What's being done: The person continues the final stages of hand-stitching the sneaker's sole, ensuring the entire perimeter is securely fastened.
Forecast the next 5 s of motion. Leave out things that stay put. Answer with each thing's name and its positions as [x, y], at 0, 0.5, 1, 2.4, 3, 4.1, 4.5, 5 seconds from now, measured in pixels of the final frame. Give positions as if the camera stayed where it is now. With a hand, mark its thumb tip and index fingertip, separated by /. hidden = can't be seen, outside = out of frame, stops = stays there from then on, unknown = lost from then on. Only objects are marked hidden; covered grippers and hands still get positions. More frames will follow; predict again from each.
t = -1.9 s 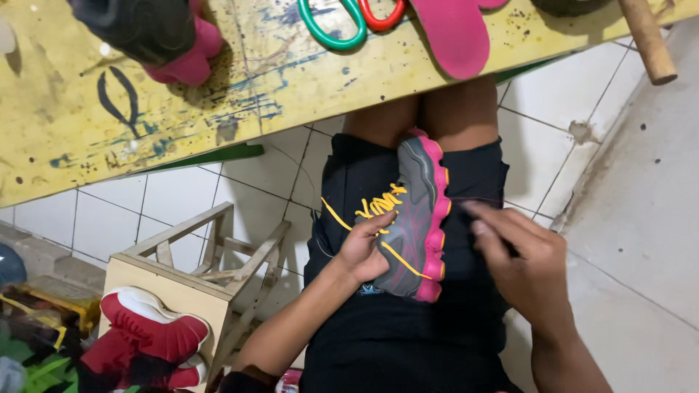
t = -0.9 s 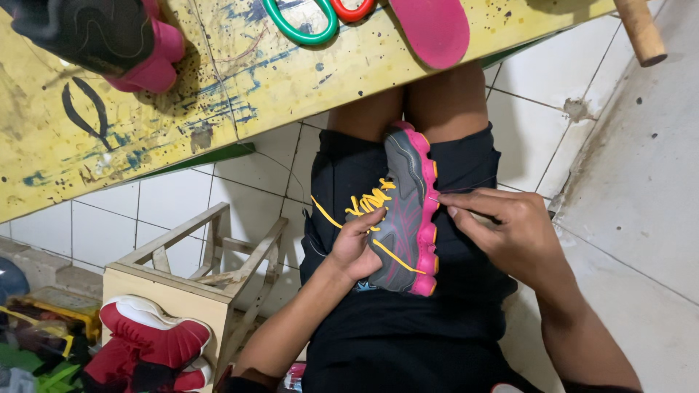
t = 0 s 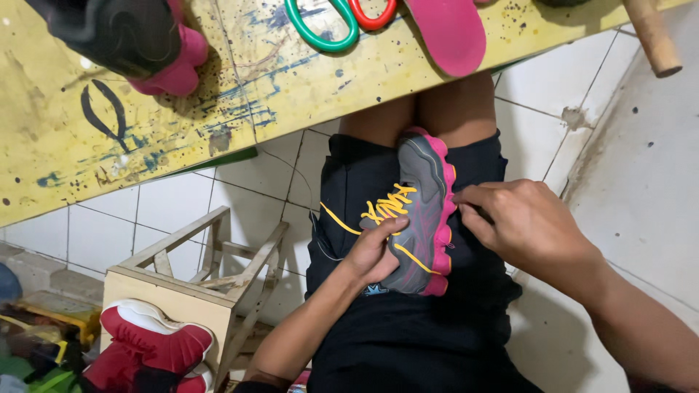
stitching awl with dark handle: [476, 209] [463, 202] [463, 200] hidden hidden [497, 191] [485, 232] [497, 236]
thin dark thread: [323, 249] [323, 249] [323, 249] [319, 261] stops
left hand: [406, 220]/[424, 210] [412, 222]/[423, 211] [412, 222]/[414, 219] [379, 257]/[407, 254] [406, 193]/[434, 192] [410, 232]/[415, 228] [435, 245]/[417, 254] [436, 238]/[421, 245]
right hand: [462, 208]/[454, 204] [452, 205]/[459, 201] [449, 198]/[459, 202] [455, 207]/[467, 205] [449, 208]/[459, 205] [496, 190]/[513, 187] [480, 214]/[477, 225] [487, 247]/[476, 236]

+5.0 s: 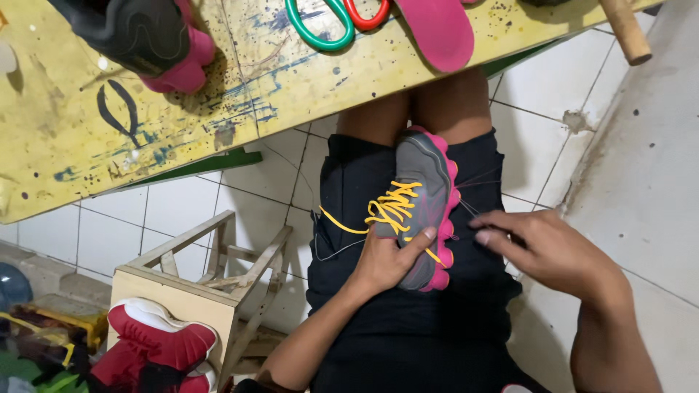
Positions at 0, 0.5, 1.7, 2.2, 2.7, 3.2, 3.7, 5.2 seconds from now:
stitching awl with dark handle: [491, 228] [482, 210] hidden hidden hidden hidden hidden [487, 222]
thin dark thread: [320, 257] [320, 257] [333, 249] [324, 254] [322, 247] stops
left hand: [433, 230]/[418, 237] [419, 227]/[416, 217] [332, 276]/[349, 295] [417, 294]/[404, 257] [417, 297]/[409, 245] [417, 295]/[402, 261] [422, 225]/[414, 226] [405, 228]/[414, 213]
right hand: [482, 238]/[472, 229] [465, 206]/[452, 206] [434, 217]/[451, 223] [430, 219]/[456, 206] [428, 215]/[450, 219] [429, 216]/[453, 211] [433, 227]/[446, 213] [462, 208]/[452, 199]

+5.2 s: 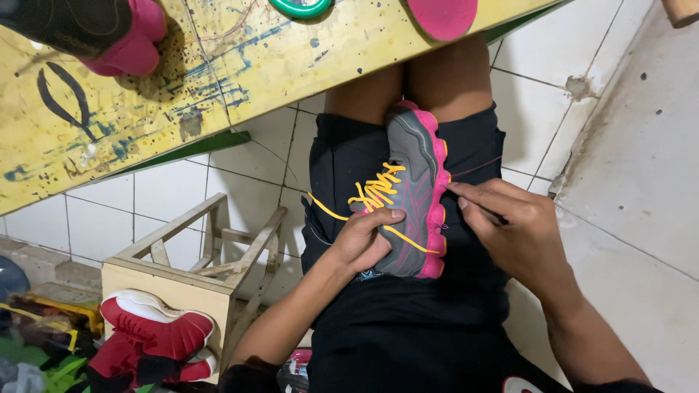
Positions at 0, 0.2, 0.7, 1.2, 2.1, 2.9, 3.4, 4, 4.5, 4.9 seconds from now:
gray and pink sneaker with yellow laces: [413, 194] [415, 194] [415, 192] [420, 189] [412, 195] [408, 216] [405, 224] [418, 208] stops
stitching awl with dark handle: [487, 212] [488, 211] [481, 206] [469, 186] [458, 181] [464, 192] hidden hidden hidden [472, 183]
left hand: [399, 215]/[409, 198] [403, 211]/[415, 194] [404, 214]/[413, 194] [412, 210]/[416, 207] [416, 212]/[419, 201] [372, 247]/[371, 245] [378, 266]/[384, 269] [412, 188]/[425, 178] [402, 197]/[417, 180] [404, 196]/[417, 180]
right hand: [460, 197]/[449, 187] [463, 197]/[450, 189] [470, 197]/[452, 184] [468, 190]/[471, 187] [454, 188]/[455, 174] [452, 199]/[451, 191] [465, 197]/[456, 184] [443, 198]/[461, 185] [473, 206]/[464, 194] [472, 189]/[477, 170]

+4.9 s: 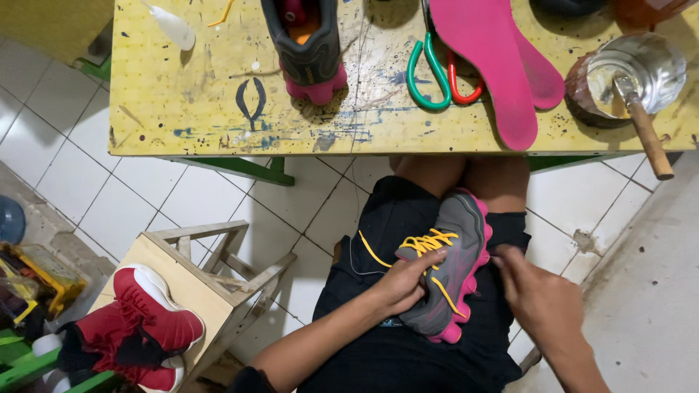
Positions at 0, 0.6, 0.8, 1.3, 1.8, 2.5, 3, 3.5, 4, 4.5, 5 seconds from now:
stitching awl with dark handle: [500, 262] [504, 278] [515, 291] [517, 273] [633, 315] [505, 279] [508, 275] [496, 278] [498, 278] [521, 287] [541, 297]
thin pink thread: hidden hidden [510, 253] [517, 248] [540, 266] hidden hidden [511, 252] [508, 253] [498, 256] [503, 260]
thin dark thread: [354, 267] [354, 267] [354, 267] [354, 267] [354, 267] [372, 284] [350, 271] stops
left hand: [444, 252]/[455, 246] [457, 256]/[453, 259] [445, 253]/[452, 250] [442, 249]/[453, 248] [439, 248]/[451, 249] [360, 279]/[369, 288] [440, 282]/[447, 272] [450, 278]/[458, 271] [440, 283]/[449, 276] [427, 279]/[438, 271] [427, 282]/[435, 273]
right hand: [500, 267]/[507, 253] [508, 264]/[501, 266] [514, 284]/[517, 299] [511, 272]/[509, 239] [639, 266]/[607, 281] [471, 264]/[497, 282] [474, 267]/[494, 246] [467, 265]/[482, 268] [468, 267]/[486, 268] [482, 278]/[491, 260] [529, 268]/[524, 249]

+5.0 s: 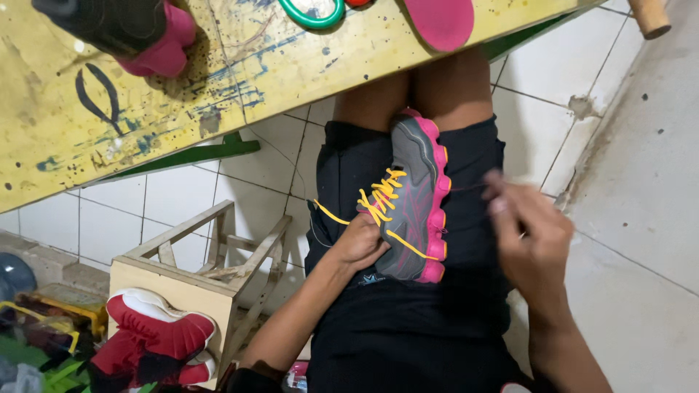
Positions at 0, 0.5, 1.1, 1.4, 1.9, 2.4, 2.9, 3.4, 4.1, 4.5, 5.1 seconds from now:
gray and pink sneaker with yellow laces: [414, 200] [416, 199] [418, 198] [417, 198] [421, 196] [424, 192] [429, 192] [426, 191] [424, 195] [426, 199] [422, 194]
stitching awl with dark handle: [516, 224] [479, 227] [481, 225] [480, 224] [474, 217] [473, 192] [475, 192] [468, 192] [458, 193] hidden hidden
left hand: [403, 224]/[411, 211] [401, 220]/[410, 209] [403, 222]/[411, 209] [403, 224]/[412, 210] [405, 224]/[412, 208] [401, 219]/[407, 205] [370, 209]/[376, 199] [375, 207]/[381, 197] [368, 192]/[375, 183] [369, 184]/[375, 177] [365, 188]/[371, 182]
right hand: [498, 193]/[489, 173] [455, 211]/[446, 198] [461, 208]/[447, 198] [462, 206]/[448, 195] [464, 203]/[449, 195] [464, 191]/[458, 188] [462, 191]/[462, 188] [460, 196]/[455, 190] [450, 193]/[451, 193] [466, 199]/[462, 198] [441, 190]/[448, 189]

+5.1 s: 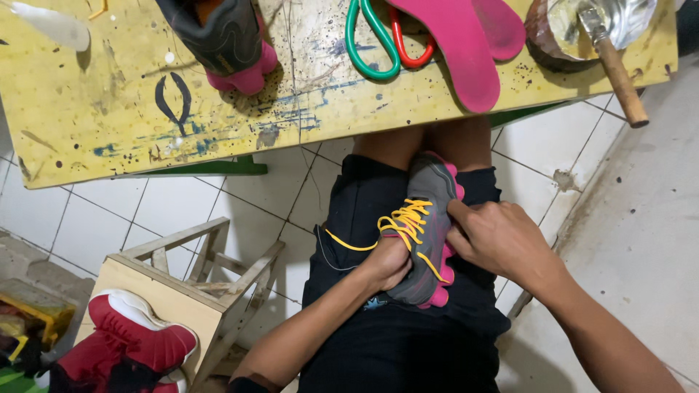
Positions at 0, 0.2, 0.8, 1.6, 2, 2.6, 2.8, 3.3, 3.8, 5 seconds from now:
stitching awl with dark handle: hidden hidden [501, 223] [495, 241] [489, 234] [553, 240] [532, 245] [474, 258] hidden [514, 244]
thin pink thread: [490, 211] [490, 211] [490, 211] [489, 206] [489, 203] [502, 222] hidden hidden hidden [477, 217]
left hand: [374, 219]/[381, 214] [374, 222]/[380, 217] [377, 229]/[383, 226] [376, 234]/[383, 234] [373, 231]/[379, 231] [416, 248]/[423, 252] [414, 251]/[421, 254] [408, 258]/[415, 259] [424, 247]/[431, 243] [413, 242]/[421, 236]
right hand: [455, 224]/[461, 225] [465, 226]/[469, 226] [507, 225]/[508, 222] [472, 230]/[470, 224] [470, 212]/[467, 207] [547, 233]/[547, 220] [443, 247]/[470, 204] [446, 244]/[462, 257] [445, 247]/[466, 258] [485, 238]/[489, 221]

